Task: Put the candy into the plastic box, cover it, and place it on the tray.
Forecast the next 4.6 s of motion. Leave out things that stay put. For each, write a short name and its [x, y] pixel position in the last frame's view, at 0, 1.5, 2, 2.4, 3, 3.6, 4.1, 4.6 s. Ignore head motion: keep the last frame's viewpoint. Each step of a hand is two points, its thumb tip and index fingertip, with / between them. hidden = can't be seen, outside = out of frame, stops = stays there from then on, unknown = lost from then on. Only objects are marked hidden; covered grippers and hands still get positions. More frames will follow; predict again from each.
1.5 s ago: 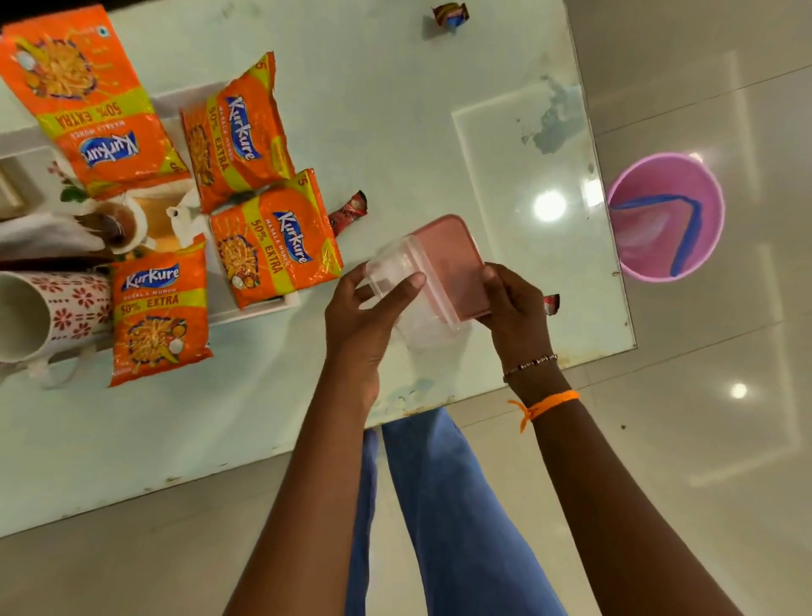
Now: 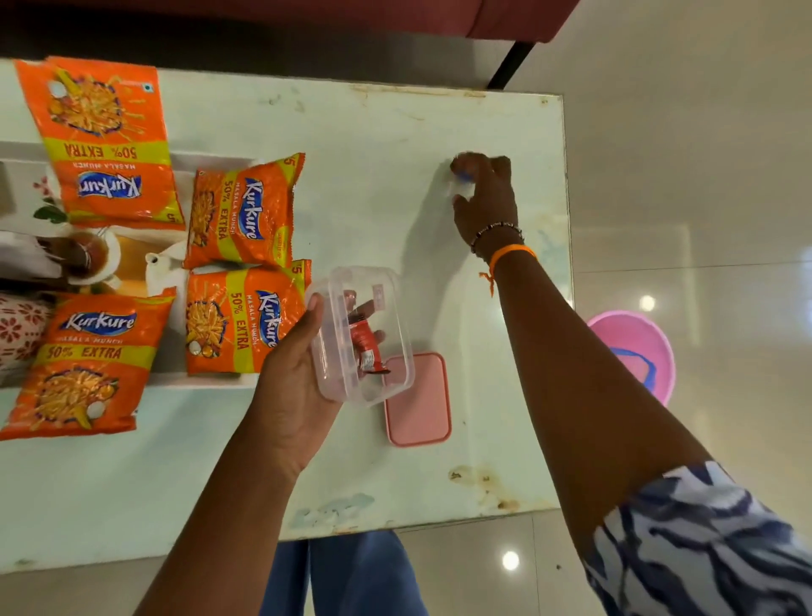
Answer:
clear plastic box: [362, 335] [261, 392] [292, 406] [251, 418] outside outside outside outside
pink plastic lid: [417, 399] [417, 399] [410, 387] [373, 404] outside outside outside outside
red wrapped candy: [367, 347] [274, 409] [313, 419] [272, 429] hidden hidden hidden hidden
red wrapped candy: hidden [227, 383] [259, 401] [207, 416] hidden hidden hidden hidden
brown and yellow wrapped candy: [463, 170] hidden [271, 440] [212, 460] hidden hidden hidden hidden
left hand: [317, 305]/[352, 282] [201, 368]/[257, 337] [235, 381]/[289, 347] [176, 399]/[237, 360] outside outside outside outside
right hand: [467, 200]/[459, 163] [239, 396]/[265, 381] [375, 399]/[425, 347] [354, 403]/[418, 382] outside outside outside outside

